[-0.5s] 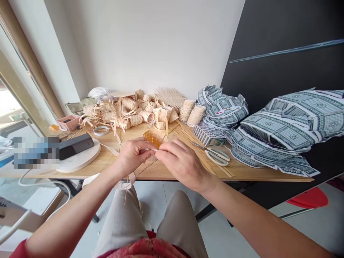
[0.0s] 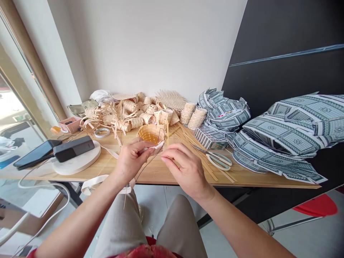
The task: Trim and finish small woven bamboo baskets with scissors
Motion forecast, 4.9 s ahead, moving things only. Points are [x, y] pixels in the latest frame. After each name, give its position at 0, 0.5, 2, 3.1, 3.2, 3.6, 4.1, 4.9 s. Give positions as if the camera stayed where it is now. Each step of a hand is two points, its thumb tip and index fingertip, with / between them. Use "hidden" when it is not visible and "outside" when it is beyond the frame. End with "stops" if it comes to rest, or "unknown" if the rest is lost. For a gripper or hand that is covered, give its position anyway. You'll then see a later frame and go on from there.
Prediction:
small woven bamboo basket: [151, 138] [145, 133] [150, 140] [146, 138] [146, 138] [147, 140] [153, 147] [156, 148]
left hand: [153, 150]/[157, 150] [151, 146]/[153, 144] [153, 152]/[156, 153] [151, 151]/[154, 150] [151, 151]/[154, 150] [151, 153]/[154, 152] [157, 157]/[156, 152] [160, 158]/[158, 157]
right hand: [163, 154]/[161, 160] [154, 155]/[158, 157] [163, 153]/[162, 158] [159, 159]/[158, 164] [158, 159]/[158, 165] [158, 160]/[158, 166] [165, 154]/[164, 158] [166, 153]/[167, 159]

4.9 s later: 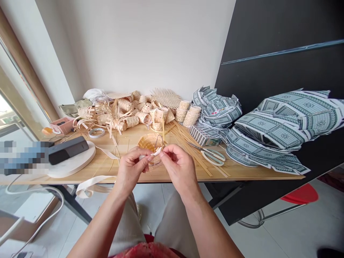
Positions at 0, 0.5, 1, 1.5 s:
right hand: [161, 152]/[162, 157] [162, 160]/[156, 164] [155, 161]/[147, 165] [156, 178]/[146, 178]

